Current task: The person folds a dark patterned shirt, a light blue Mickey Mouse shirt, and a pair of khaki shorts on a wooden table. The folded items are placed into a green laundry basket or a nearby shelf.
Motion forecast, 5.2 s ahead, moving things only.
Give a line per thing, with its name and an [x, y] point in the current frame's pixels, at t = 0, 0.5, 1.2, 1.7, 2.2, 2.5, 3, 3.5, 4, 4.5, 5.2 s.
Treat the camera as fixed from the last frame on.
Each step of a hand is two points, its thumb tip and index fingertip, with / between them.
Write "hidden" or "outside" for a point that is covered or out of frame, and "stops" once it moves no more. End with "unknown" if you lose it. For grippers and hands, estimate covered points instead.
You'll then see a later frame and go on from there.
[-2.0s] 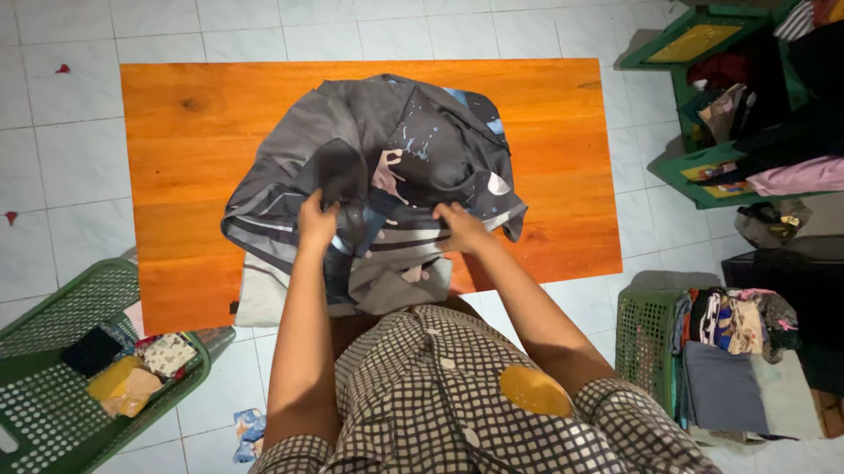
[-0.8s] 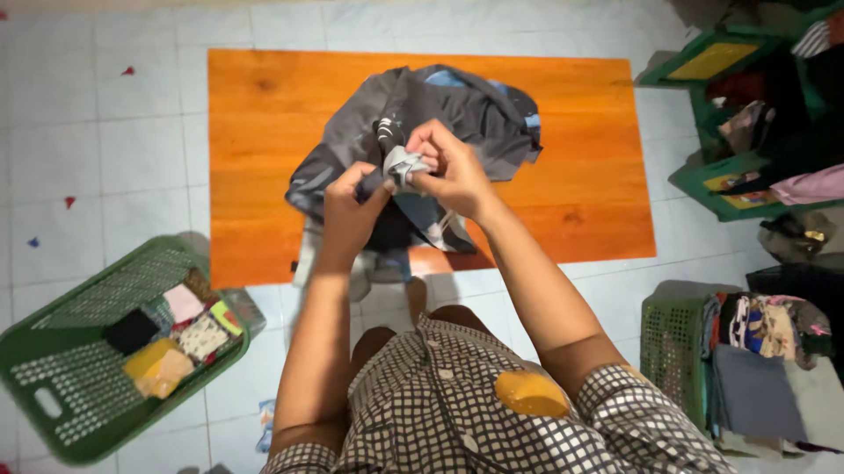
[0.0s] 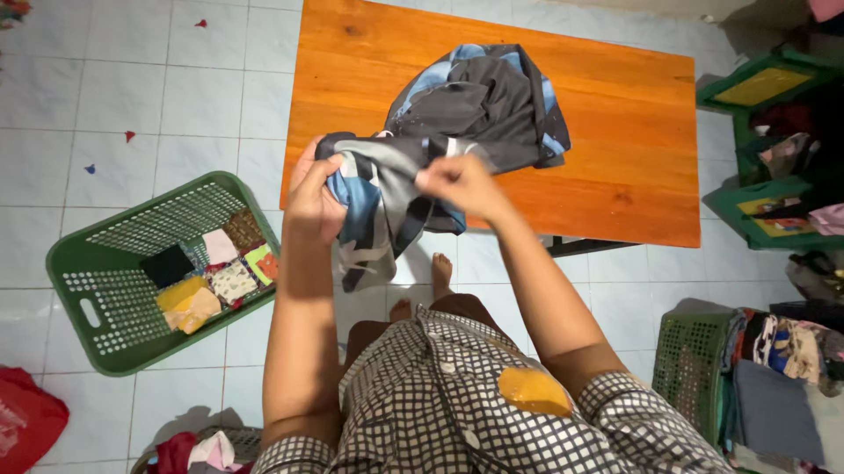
dark gray patterned cloth: [442, 138] [441, 156] [470, 149] [480, 115] [456, 138] [474, 112] [487, 84] [472, 96] [452, 81] [488, 79] [469, 115]
left hand: [334, 162]/[336, 135] [290, 145]/[285, 126] [398, 160]/[385, 146] [515, 141]/[515, 151] [515, 171]/[510, 158] [562, 127]/[554, 117] [569, 21]/[580, 46] [569, 45]/[557, 21] [347, 49]/[336, 25] outside [352, 53]/[355, 50]
right hand: [415, 181]/[423, 186] [537, 133]/[524, 127] [612, 169]/[610, 176] [530, 176]/[518, 175] [528, 142]/[529, 132] [582, 85]/[577, 55] [600, 64]/[611, 34] [613, 4]/[609, 13] [766, 27]/[754, 31] outside [559, 53]/[561, 61]

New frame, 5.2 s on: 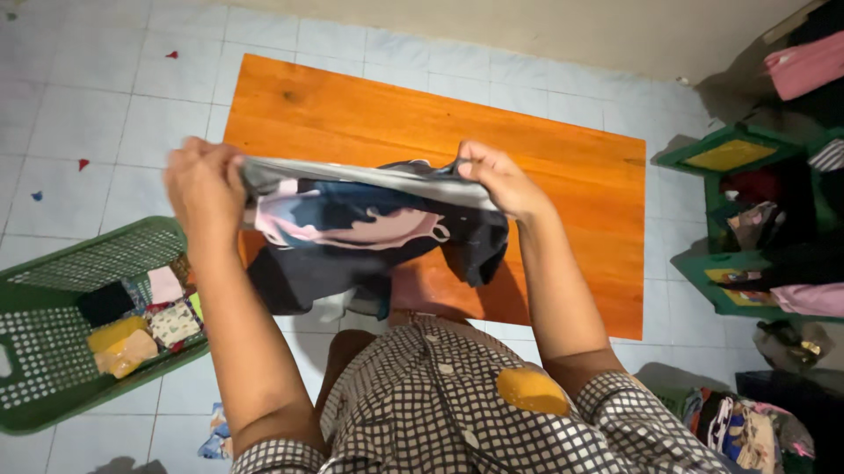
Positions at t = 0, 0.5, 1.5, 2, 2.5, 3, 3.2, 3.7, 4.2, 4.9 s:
dark gray patterned cloth: [363, 224] [286, 282] [235, 384] [229, 400] [170, 457] outside outside outside outside outside
left hand: [235, 156]/[239, 152] [134, 238]/[127, 248] [146, 442]/[149, 433] [134, 465]/[135, 453] outside outside outside outside outside outside
right hand: [460, 167]/[465, 174] [310, 353]/[311, 343] [138, 465]/[150, 454] outside/[106, 467] outside [177, 426]/[169, 403] [222, 362]/[220, 349] [271, 403]/[273, 384] [313, 354]/[327, 350] outside

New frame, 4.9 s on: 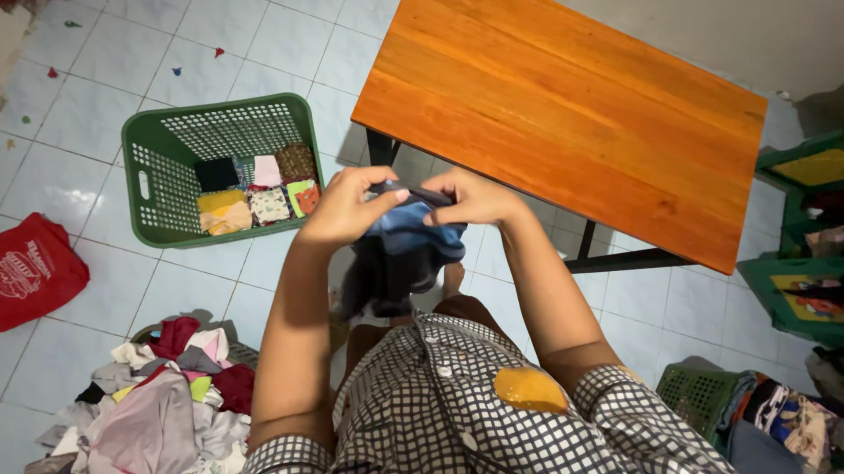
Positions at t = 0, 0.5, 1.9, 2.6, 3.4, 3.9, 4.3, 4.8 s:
dark gray patterned cloth: [402, 250] [385, 242] [434, 242] [400, 214] [386, 214] [408, 247] [407, 218] [396, 249]
left hand: [403, 195]/[395, 195] [356, 173]/[353, 166] [437, 198]/[433, 190] [378, 144]/[380, 142] [333, 142]/[324, 142] [420, 224]/[431, 151] [385, 172]/[368, 180] [393, 157]/[391, 171]
right hand: [429, 223]/[426, 216] [429, 216]/[421, 217] [443, 208]/[445, 190] [425, 228]/[435, 208] [449, 189]/[452, 186] [420, 194]/[419, 188] [462, 176]/[468, 165] [397, 226]/[412, 197]

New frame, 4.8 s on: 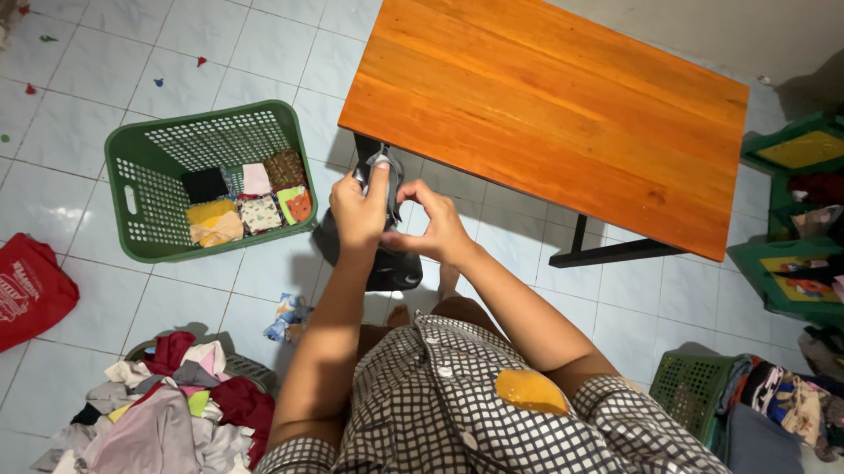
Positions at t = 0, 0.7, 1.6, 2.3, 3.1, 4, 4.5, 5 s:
dark gray patterned cloth: [389, 257] [390, 259] [399, 228] [393, 217] [400, 253] [409, 240] [395, 236] [402, 257]
left hand: [381, 165]/[380, 178] [421, 205]/[420, 184] [367, 178]/[373, 166] [337, 181]/[330, 168] [396, 201]/[389, 183] [401, 198]/[396, 184] [370, 185]/[376, 179] [408, 207]/[408, 197]
right hand: [389, 233]/[403, 203] [422, 193]/[413, 187] [444, 170]/[440, 170] [459, 169]/[466, 160] [414, 201]/[410, 196] [412, 194]/[412, 193] [428, 208]/[420, 192] [410, 202]/[416, 196]

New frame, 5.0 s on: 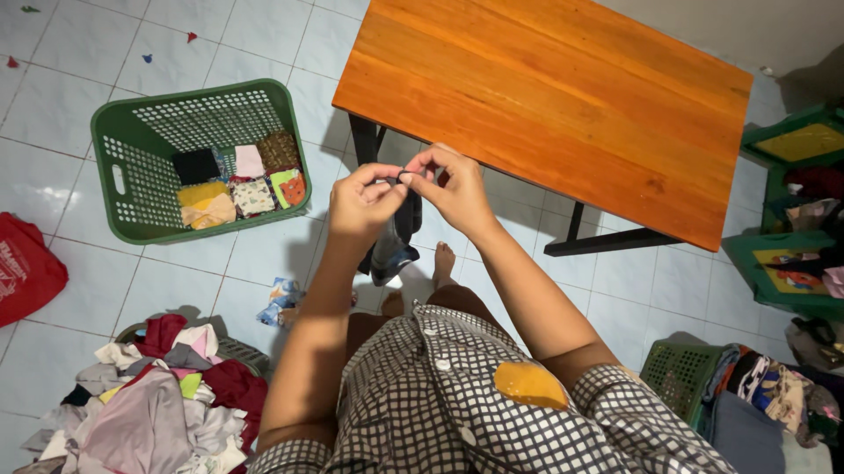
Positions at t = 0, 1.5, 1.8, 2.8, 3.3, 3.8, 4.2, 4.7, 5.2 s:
dark gray patterned cloth: [396, 237] [335, 175] [354, 163] [373, 162] [378, 172] [377, 196] [339, 195] [345, 179] [350, 180]
left hand: [402, 186]/[403, 176] [133, 81]/[123, 70] [137, 99]/[129, 89] [149, 59]/[137, 58] [207, 57]/[196, 53] [164, 61]/[154, 59] [114, 71]/[108, 74] stops
right hand: [405, 180]/[412, 175] [497, 199]/[510, 182] [555, 150]/[566, 136] [577, 164]/[581, 162] [543, 210]/[544, 207] [566, 246]/[563, 221] [535, 255]/[525, 229] [543, 210]/[554, 202] [559, 244]/[562, 236]

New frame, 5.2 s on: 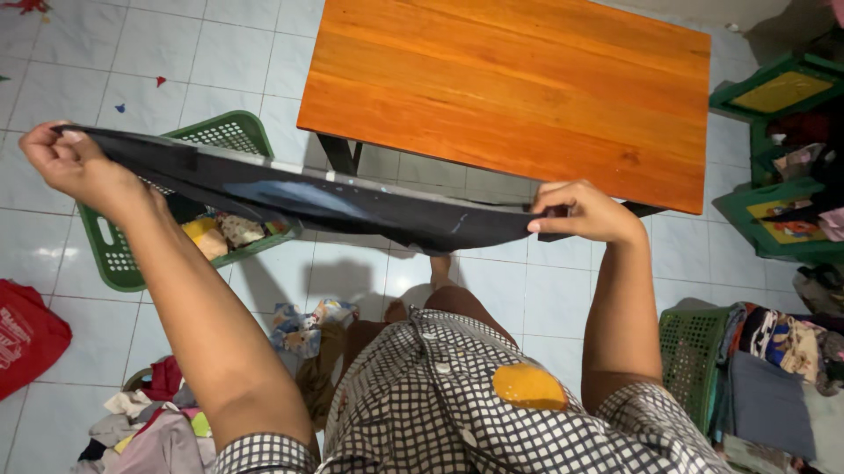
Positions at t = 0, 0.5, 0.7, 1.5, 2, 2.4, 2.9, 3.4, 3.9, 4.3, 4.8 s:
dark gray patterned cloth: [316, 200] [358, 215] [375, 222] [475, 206] [472, 232] [465, 225] [489, 205] [472, 227] [444, 210] [460, 217] [443, 218]
left hand: [75, 132]/[65, 130] [148, 124]/[136, 118] [198, 147]/[187, 141] [328, 130]/[322, 127] [332, 109]/[327, 107] [315, 113]/[309, 109] [360, 94]/[357, 92] [327, 82]/[321, 77] [266, 93]/[256, 99] [316, 88]/[315, 82] [252, 98]/[254, 94]
right hand: [530, 232]/[533, 223] [549, 227]/[554, 212] [551, 225]/[552, 211] [638, 266]/[644, 260] [605, 308]/[624, 291] [619, 283]/[622, 283] [631, 299]/[630, 290] [601, 294]/[603, 285] [631, 270]/[628, 269] [627, 285]/[624, 283] [637, 262]/[636, 263]

